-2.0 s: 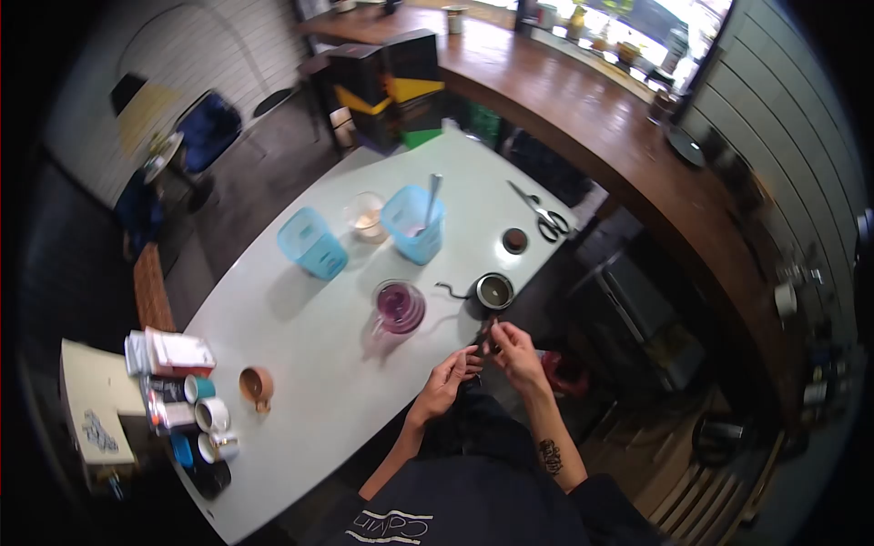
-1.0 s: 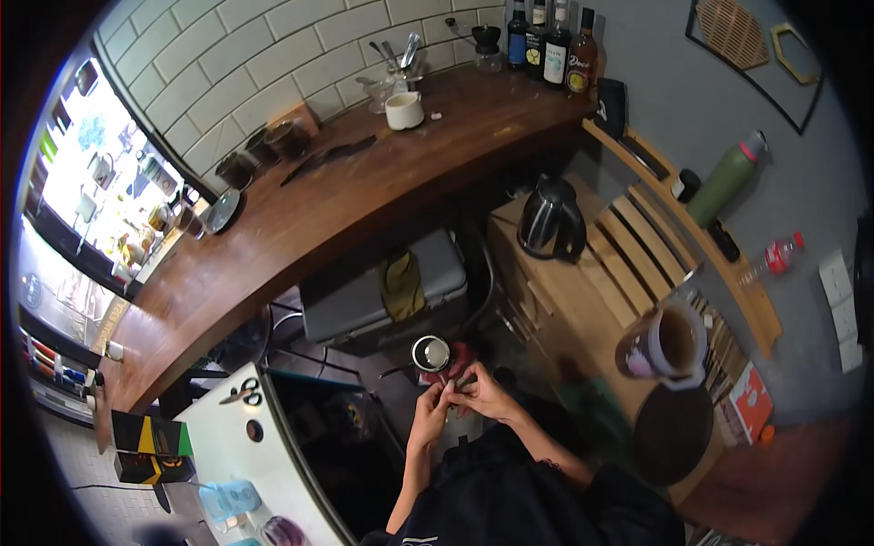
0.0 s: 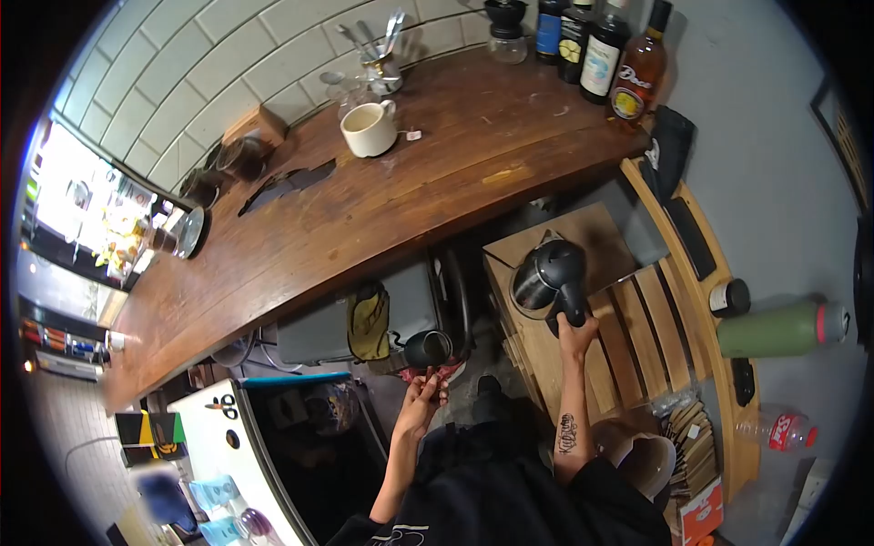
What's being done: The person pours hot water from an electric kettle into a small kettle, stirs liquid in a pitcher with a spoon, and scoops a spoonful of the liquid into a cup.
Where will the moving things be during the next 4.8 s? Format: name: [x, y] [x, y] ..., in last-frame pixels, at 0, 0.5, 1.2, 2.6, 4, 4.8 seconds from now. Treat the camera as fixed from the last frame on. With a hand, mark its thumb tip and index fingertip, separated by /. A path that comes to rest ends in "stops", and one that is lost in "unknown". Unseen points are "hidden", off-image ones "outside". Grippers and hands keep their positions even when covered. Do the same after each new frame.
small black gooseneck kettle: [429, 349] [408, 366] [328, 419] [316, 454] [320, 433] [323, 432]
steel and black electric kettle: [549, 278] [562, 273] [373, 406] [335, 453] [344, 428] [348, 431]
left hand: [433, 374]/[433, 378] [400, 383]/[410, 390] [320, 438]/[342, 443] [313, 467]/[335, 465] [318, 448]/[336, 450] [322, 448]/[339, 452]
right hand: [562, 313]/[564, 312] [588, 311]/[593, 309] [410, 418]/[412, 418] [326, 461]/[329, 447] [331, 435]/[334, 420] [336, 438]/[340, 421]

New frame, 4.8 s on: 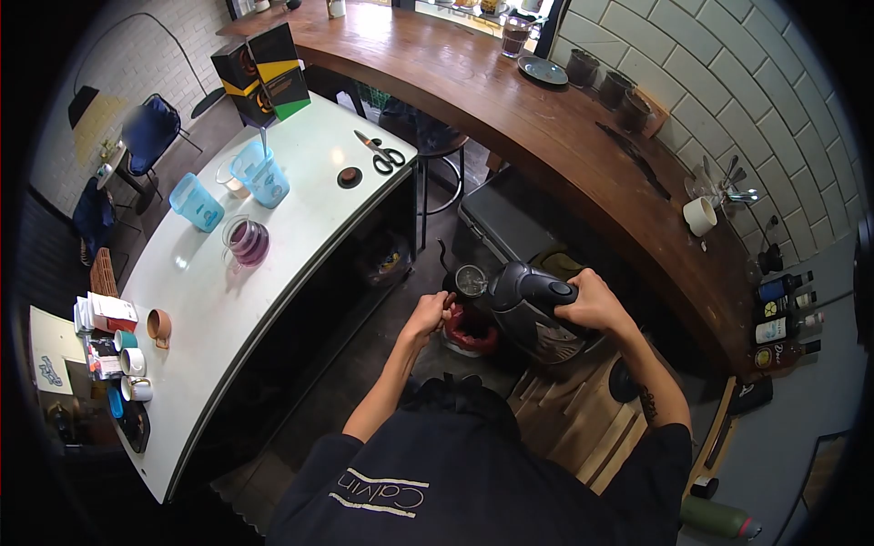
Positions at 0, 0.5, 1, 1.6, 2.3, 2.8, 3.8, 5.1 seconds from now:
small black gooseneck kettle: [467, 283] [468, 283] [468, 283] [471, 278] [483, 278] [501, 282] [556, 295] [582, 305]
steel and black electric kettle: [538, 314] [539, 315] [540, 314] [540, 311] [543, 315] [555, 323] [614, 341] [657, 378]
left hand: [444, 288]/[452, 307] [446, 291]/[453, 308] [447, 293]/[453, 308] [448, 289]/[455, 305] [459, 289]/[465, 304] [473, 291]/[478, 306] [517, 296]/[519, 313] [541, 306]/[544, 321]
right hand: [561, 312]/[566, 306] [563, 313]/[567, 307] [562, 312]/[567, 307] [563, 311]/[565, 304] [567, 321]/[569, 312] [576, 328]/[582, 313] [623, 377]/[621, 384] [645, 407]/[643, 411]

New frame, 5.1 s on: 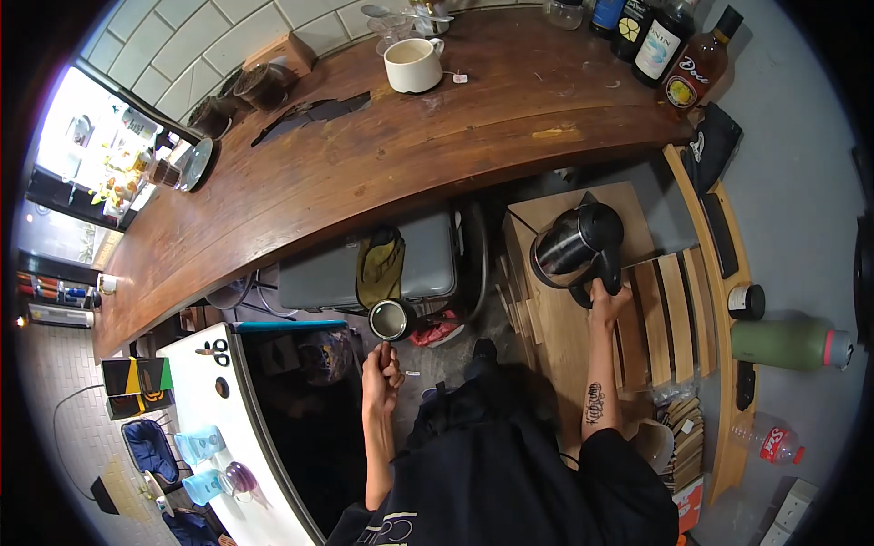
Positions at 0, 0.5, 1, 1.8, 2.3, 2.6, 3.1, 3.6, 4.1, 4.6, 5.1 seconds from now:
small black gooseneck kettle: [391, 319] [386, 330] [329, 368] [227, 441] [222, 452] [222, 449] [218, 449] [218, 449] [218, 449] [222, 445] [222, 440]
round black kettle lid with wooden knob: [221, 388] [221, 388] [221, 388] [221, 388] [223, 387] [209, 404] [219, 442] [216, 446] [216, 446] [218, 441] [218, 434]
left hand: [376, 345]/[391, 353] [373, 353]/[388, 359] [329, 382]/[343, 393] [246, 449]/[254, 451] [240, 458]/[247, 456] [241, 454]/[247, 452] [236, 455]/[243, 449] [249, 492]/[254, 484] [238, 508]/[237, 509] [241, 489]/[221, 484] [244, 485]/[224, 485]
right hand: [598, 278]/[599, 285] [587, 289]/[587, 294] [573, 306]/[590, 304] [251, 394]/[249, 389] [226, 392]/[215, 383] [210, 407]/[201, 400] [224, 445]/[214, 442] [201, 436]/[196, 431] [229, 452]/[208, 434] [248, 458]/[213, 440] [239, 442]/[209, 429]

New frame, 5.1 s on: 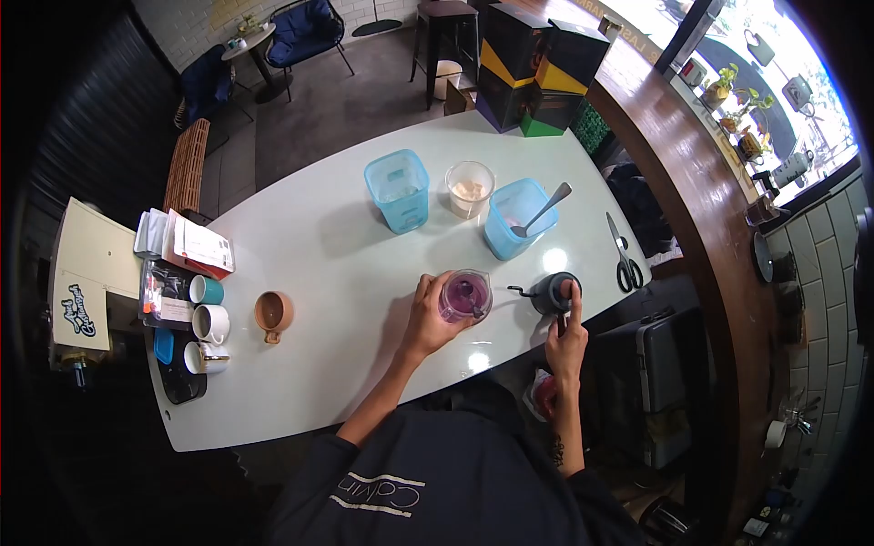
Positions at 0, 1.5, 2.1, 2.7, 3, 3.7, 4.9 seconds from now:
small black gooseneck kettle: [554, 293] [553, 285] [556, 281] [557, 277] [561, 276] [560, 278] [545, 271]
round black kettle lid with wooden knob: [565, 289] [559, 281] [560, 278] [561, 275] [564, 273] [562, 273] [546, 268]
right hand: [555, 323]/[579, 281] [560, 322]/[569, 272] [565, 320]/[571, 269] [564, 314]/[572, 264] [566, 312]/[576, 262] [566, 312]/[573, 263] [555, 306]/[554, 258]

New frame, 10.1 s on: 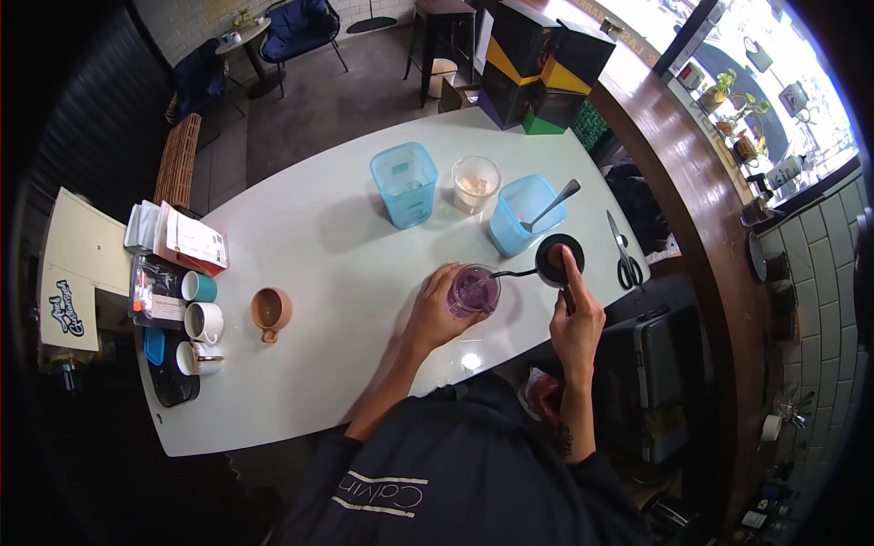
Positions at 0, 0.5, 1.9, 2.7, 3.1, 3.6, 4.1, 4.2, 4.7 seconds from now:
small black gooseneck kettle: [559, 261] [561, 259] [556, 271] [571, 260] [553, 266] [551, 269] [552, 274] [550, 276] [563, 288]
round black kettle lid with wooden knob: [560, 257] [563, 256] [557, 268] [572, 256] [555, 264] [553, 265] [555, 267] [556, 268] [575, 280]
right hand: [562, 299]/[568, 247] [563, 298]/[570, 247] [564, 305]/[567, 257] [571, 297]/[582, 247] [558, 304]/[562, 254] [558, 304]/[561, 254] [558, 306]/[563, 257] [558, 304]/[569, 257] [567, 311]/[597, 278]

